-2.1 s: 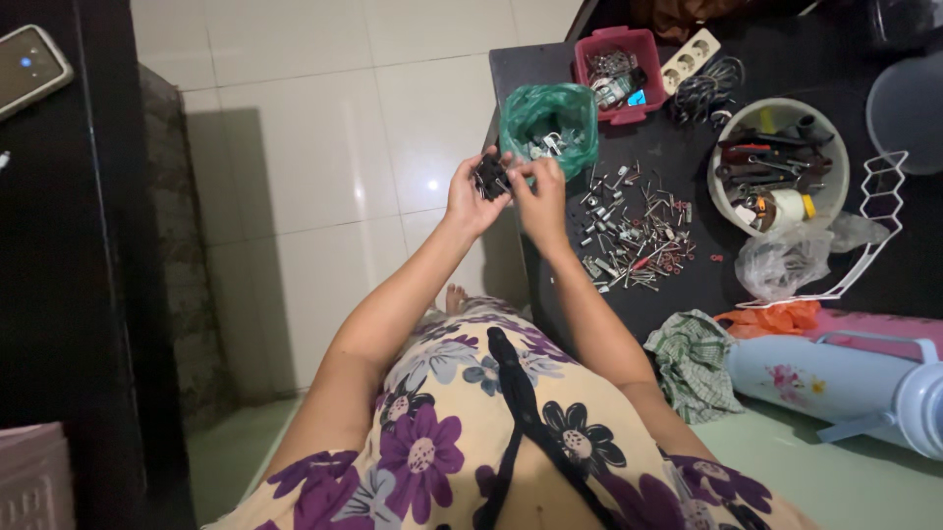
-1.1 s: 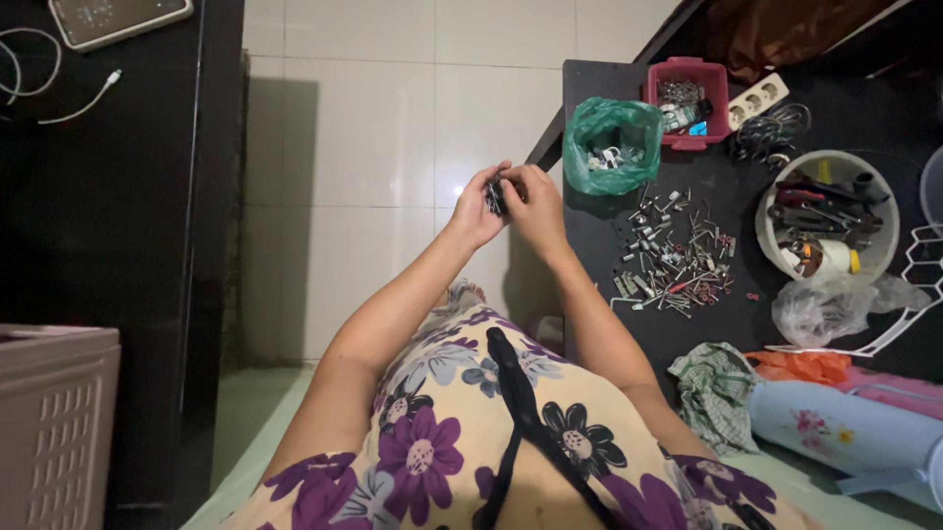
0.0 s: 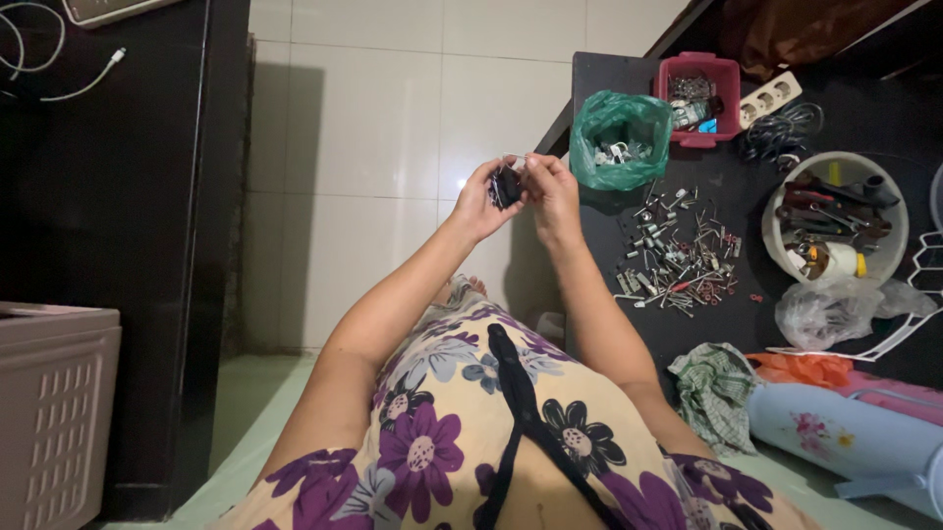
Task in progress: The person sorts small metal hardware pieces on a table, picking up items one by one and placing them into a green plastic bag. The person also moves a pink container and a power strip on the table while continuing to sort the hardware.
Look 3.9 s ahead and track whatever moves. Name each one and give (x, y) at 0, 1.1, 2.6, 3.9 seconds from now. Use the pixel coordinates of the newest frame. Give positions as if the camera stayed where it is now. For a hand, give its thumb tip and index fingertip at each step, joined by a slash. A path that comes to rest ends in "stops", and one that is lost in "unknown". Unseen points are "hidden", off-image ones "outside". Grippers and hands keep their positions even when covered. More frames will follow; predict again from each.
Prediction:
bunch of small black hardware pieces: (504, 185) (541, 183) (567, 174) (572, 170)
left hand: (494, 161)/(510, 162) (537, 158)/(550, 159) (567, 149)/(585, 149) (573, 144)/(597, 145)
right hand: (534, 160)/(529, 159) (643, 158)/(637, 148) (643, 154)/(637, 153) (630, 163)/(643, 147)

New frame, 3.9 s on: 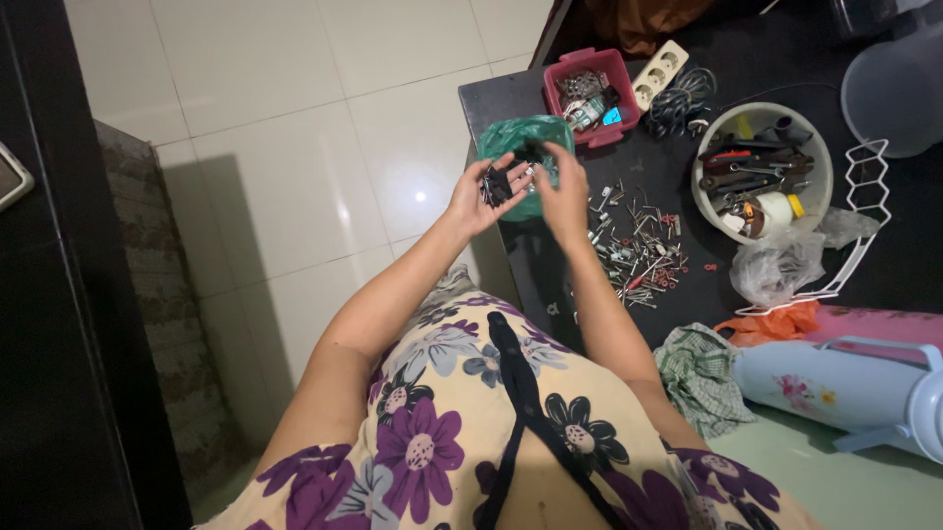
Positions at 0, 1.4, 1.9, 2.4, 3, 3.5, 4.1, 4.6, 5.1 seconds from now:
right hand: (539, 167)/(546, 150) (514, 188)/(520, 174) (560, 161)/(563, 157) (546, 164)/(547, 155) (518, 177)/(520, 172) (506, 192)/(504, 172) (522, 171)/(526, 154) (502, 185)/(511, 171) (527, 163)/(527, 162)

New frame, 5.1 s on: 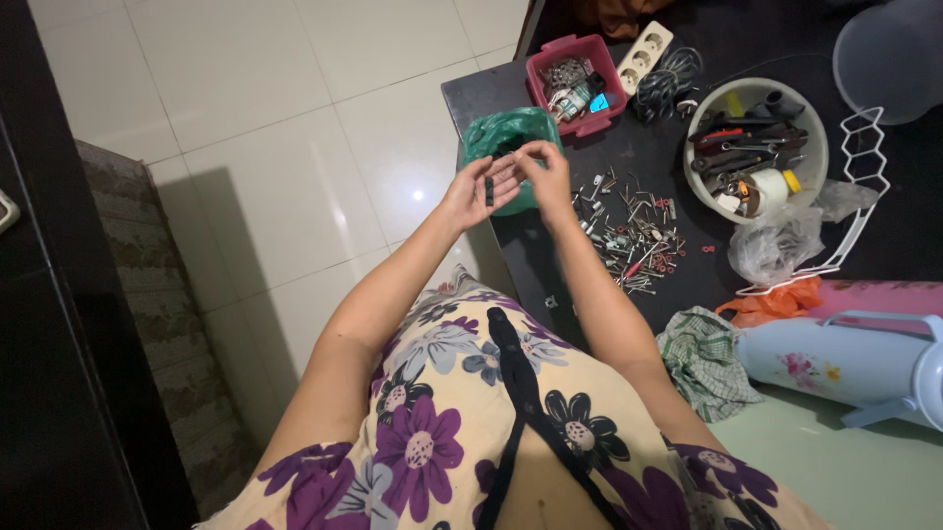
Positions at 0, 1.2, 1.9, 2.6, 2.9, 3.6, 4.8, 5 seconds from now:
left hand: (488, 158)/(514, 158) (492, 160)/(514, 156) (507, 155)/(530, 149) (491, 151)/(510, 143) (489, 141)/(520, 139) (489, 159)/(502, 152) (558, 226)/(567, 228) (568, 228)/(578, 235)
right hand: (521, 157)/(521, 155) (546, 164)/(551, 144) (509, 189)/(513, 176) (539, 159)/(548, 140) (497, 181)/(505, 164) (572, 203)/(577, 195) (613, 224)/(609, 220) (581, 251)/(581, 237)

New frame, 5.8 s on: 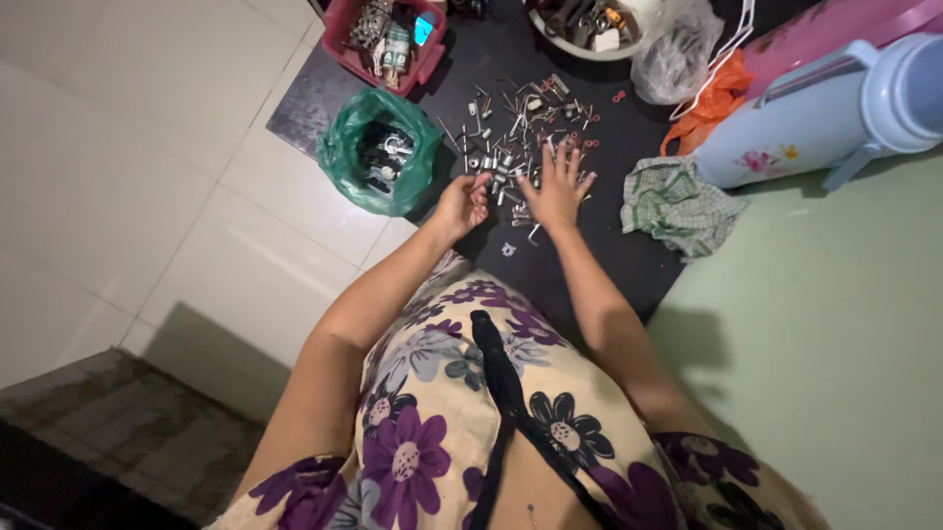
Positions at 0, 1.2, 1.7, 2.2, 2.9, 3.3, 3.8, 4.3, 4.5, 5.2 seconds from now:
left hand: (473, 179)/(486, 176) (497, 164)/(510, 161) (506, 177)/(518, 178) (477, 167)/(485, 172) (484, 174)/(491, 175) (483, 176)/(489, 176) (482, 179)/(488, 180) (478, 181)/(487, 179) (470, 190)/(479, 187) (460, 192)/(467, 189)
right hand: (519, 178)/(548, 145) (570, 135)/(573, 134) (566, 176)/(569, 167) (576, 158)/(576, 147) (572, 146)/(580, 135) (580, 151)/(588, 140) (573, 148)/(582, 142) (490, 121)/(484, 121) (464, 66)/(458, 50) (486, 184)/(488, 168)

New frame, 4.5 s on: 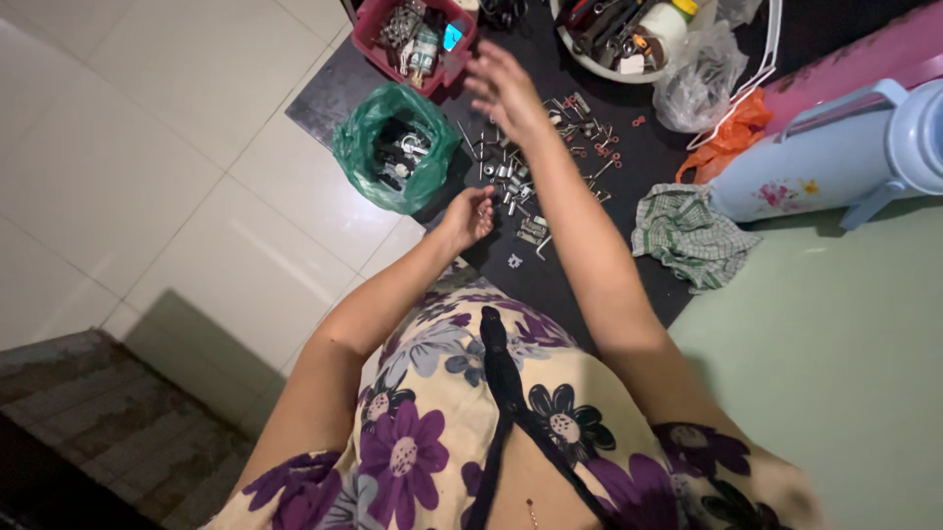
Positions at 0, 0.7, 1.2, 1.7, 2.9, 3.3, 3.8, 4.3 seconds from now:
left hand: (482, 190)/(492, 189) (471, 192)/(479, 190) (470, 192)/(478, 190) (465, 188)/(471, 186) (469, 190)/(477, 186) stops
right hand: (488, 66)/(484, 52) (499, 184)/(502, 169) (506, 181)/(503, 167) (511, 178)/(509, 170) (516, 177)/(510, 168) (507, 187)/(501, 170) (496, 191)/(506, 177) (500, 174)/(507, 172)

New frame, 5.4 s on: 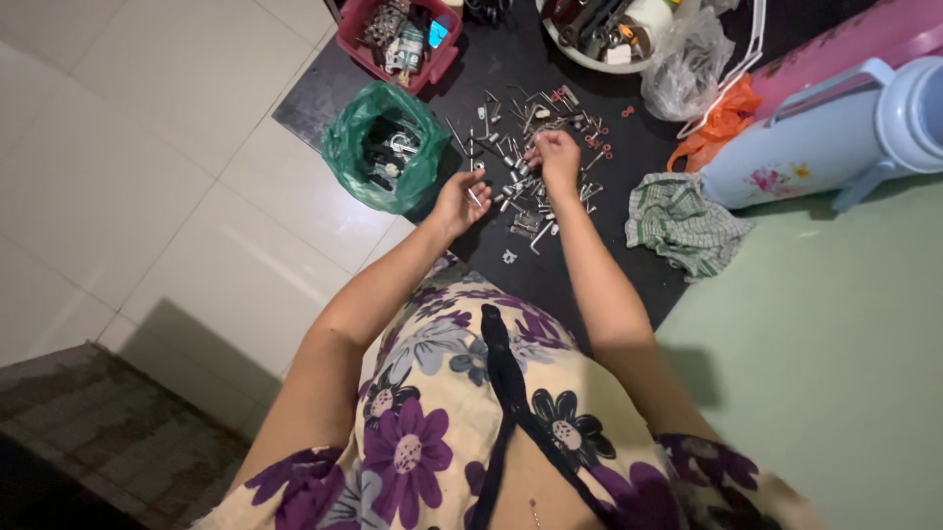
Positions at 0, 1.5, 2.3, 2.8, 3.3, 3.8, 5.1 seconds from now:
small red-handled screwdriver: (565, 191) (565, 191) (570, 154) (579, 148) stops
small bunch of silver nails: (474, 196) (504, 195) (495, 201) (480, 201) (489, 196) (485, 197) (478, 194)
left hand: (472, 173)/(483, 171) (501, 170)/(518, 170) (491, 175)/(508, 177) (478, 175)/(487, 178) (488, 170)/(499, 170) (482, 174)/(496, 175) (482, 175)/(491, 172)
right hand: (536, 132)/(536, 136) (577, 172)/(575, 172) (534, 187)/(555, 157) (543, 157)/(547, 150) (542, 159)/(541, 157) (519, 184)/(537, 156) (538, 178)/(542, 177)

